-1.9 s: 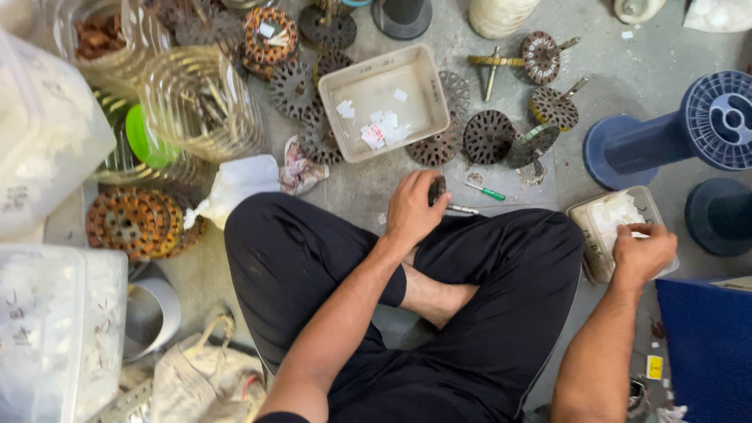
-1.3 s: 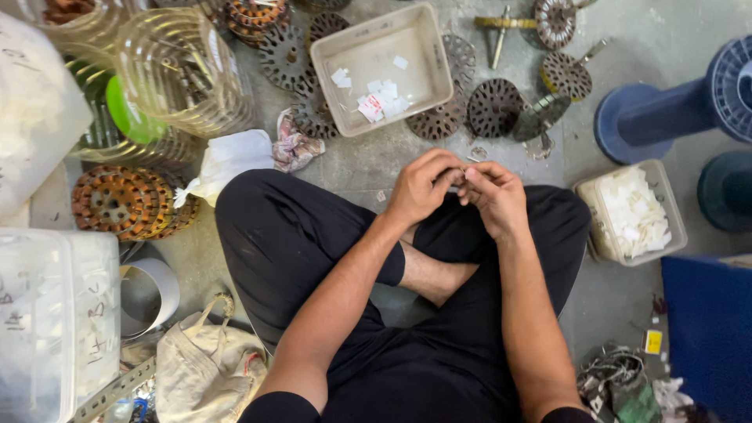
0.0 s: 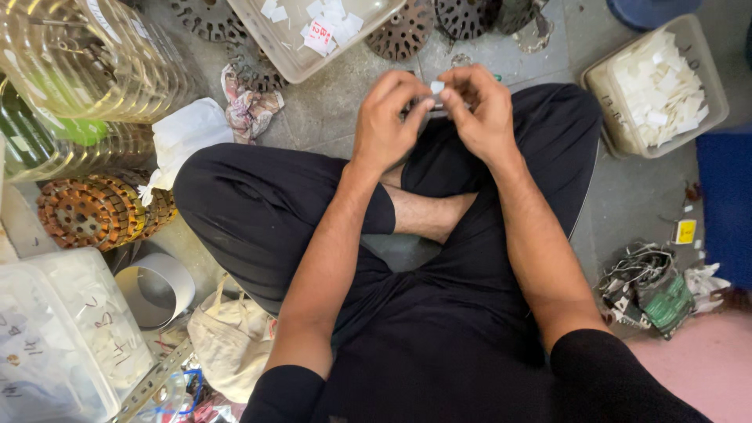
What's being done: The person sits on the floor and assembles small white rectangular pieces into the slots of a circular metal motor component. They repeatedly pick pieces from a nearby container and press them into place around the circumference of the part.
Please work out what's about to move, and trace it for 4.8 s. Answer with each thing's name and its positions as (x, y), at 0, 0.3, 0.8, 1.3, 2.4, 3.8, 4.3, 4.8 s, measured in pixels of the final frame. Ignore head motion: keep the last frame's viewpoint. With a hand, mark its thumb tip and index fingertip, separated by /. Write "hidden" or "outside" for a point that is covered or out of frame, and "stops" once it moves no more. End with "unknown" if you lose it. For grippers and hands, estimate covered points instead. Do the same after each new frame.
dark slotted metal stator with shaft: (414, 112) (404, 114) (403, 120) (404, 120) (404, 131) (414, 126) (412, 129) (405, 128)
small white rectangular piece: (437, 87) (418, 103) (407, 112) (409, 120) (408, 130) hidden hidden hidden
left hand: (427, 105)/(424, 94) (407, 108)/(398, 96) (396, 114)/(394, 102) (398, 122)/(396, 108) (400, 121)/(400, 122) (409, 135)/(406, 125) (402, 141)/(398, 129) (403, 139)/(395, 130)
right hand: (444, 91)/(446, 80) (422, 109)/(424, 95) (414, 110)/(414, 105) (418, 127)/(419, 108) (412, 134)/(415, 131) (426, 130)/(421, 118) unknown

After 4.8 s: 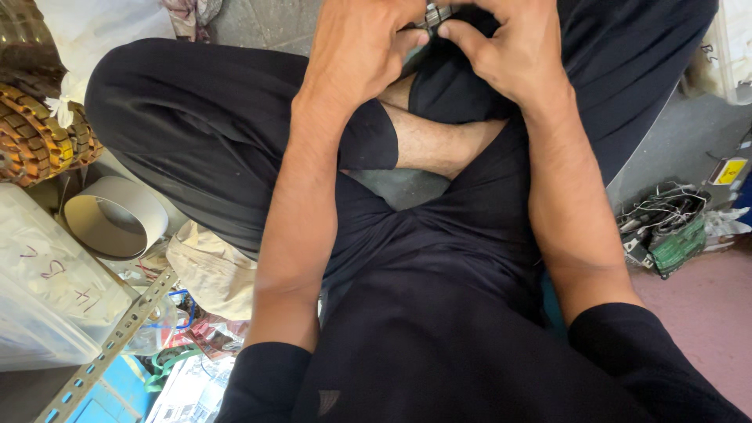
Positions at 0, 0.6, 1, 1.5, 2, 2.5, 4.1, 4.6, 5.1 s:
dark slotted metal stator with shaft: (435, 15) (430, 19) (423, 20) (414, 25) (411, 19) (405, 20) (392, 31) (381, 18) (383, 20)
small green-handled screwdriver: hidden hidden hidden hidden hidden hidden hidden outside (410, 18)
left hand: (429, 36)/(417, 19) (422, 37)/(424, 8) (410, 44)/(401, 19) (408, 43)/(392, 27) (395, 39)/(386, 15) unknown

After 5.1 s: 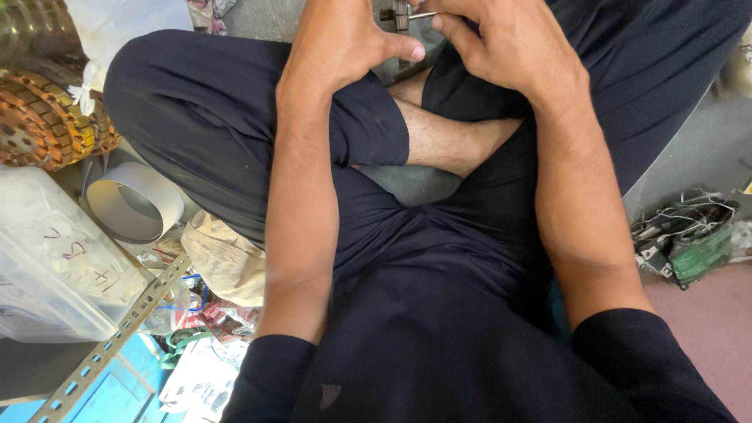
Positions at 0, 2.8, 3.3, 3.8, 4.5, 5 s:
dark slotted metal stator with shaft: (401, 15) hidden (406, 25) (407, 13) outside outside
small green-handled screwdriver: (428, 14) hidden hidden hidden outside outside

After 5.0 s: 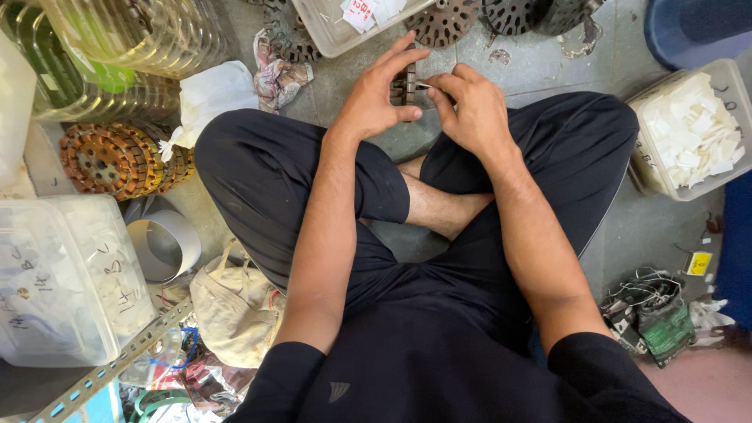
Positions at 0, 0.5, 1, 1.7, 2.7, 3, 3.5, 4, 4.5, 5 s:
left hand: (421, 122)/(428, 51) (420, 119)/(427, 49) (421, 110)/(424, 39) (421, 110)/(429, 41) (422, 108)/(421, 45) (425, 118)/(426, 46) (424, 118)/(418, 46) (424, 118)/(415, 47) (423, 117)/(413, 47) (426, 105)/(418, 51)

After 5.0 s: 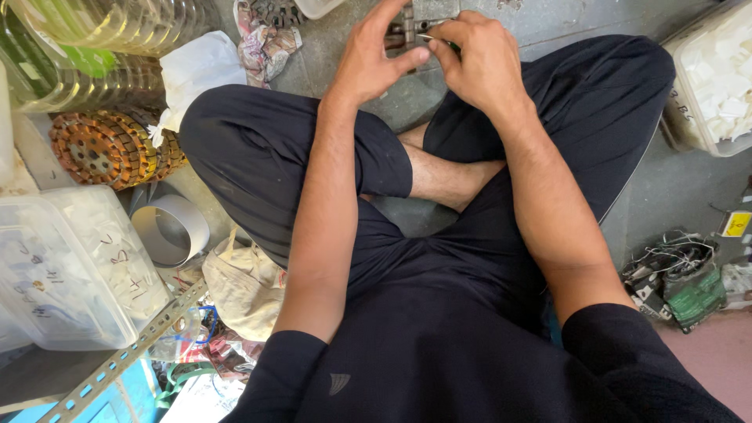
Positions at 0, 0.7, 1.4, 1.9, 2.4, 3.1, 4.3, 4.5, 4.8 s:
dark slotted metal stator with shaft: (408, 29) (410, 35) (421, 34) (412, 18) (400, 10) (405, 28) (414, 53) stops
small green-handled screwdriver: (427, 38) (424, 37) (535, 23) (617, 13) stops
left hand: (426, 56)/outside (426, 75)/(417, 2) (439, 76)/outside outside/(393, 10) (401, 32)/outside outside (432, 20)/(432, 14) (431, 20)/(431, 15) (431, 27)/(431, 19)
right hand: (434, 42)/(433, 33) (430, 42)/(431, 36) (676, 20)/outside (719, 58)/(740, 51) outside (739, 38)/outside (448, 11)/(450, 6) (445, 16)/(450, 15) (447, 18)/(453, 20)

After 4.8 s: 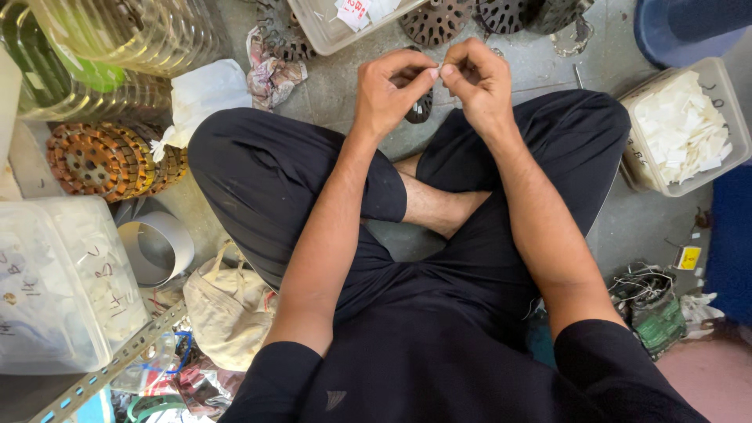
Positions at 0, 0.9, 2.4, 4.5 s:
small white rectangular piece: (438, 71) (432, 65) (411, 83) (423, 78)
left hand: (432, 73)/(432, 66) (412, 72)/(413, 54) (399, 84)/(397, 67) (424, 53)/(407, 44)
right hand: (444, 67)/(450, 68) (435, 72)/(435, 59) (416, 82)/(415, 78) (720, 77)/(727, 67)

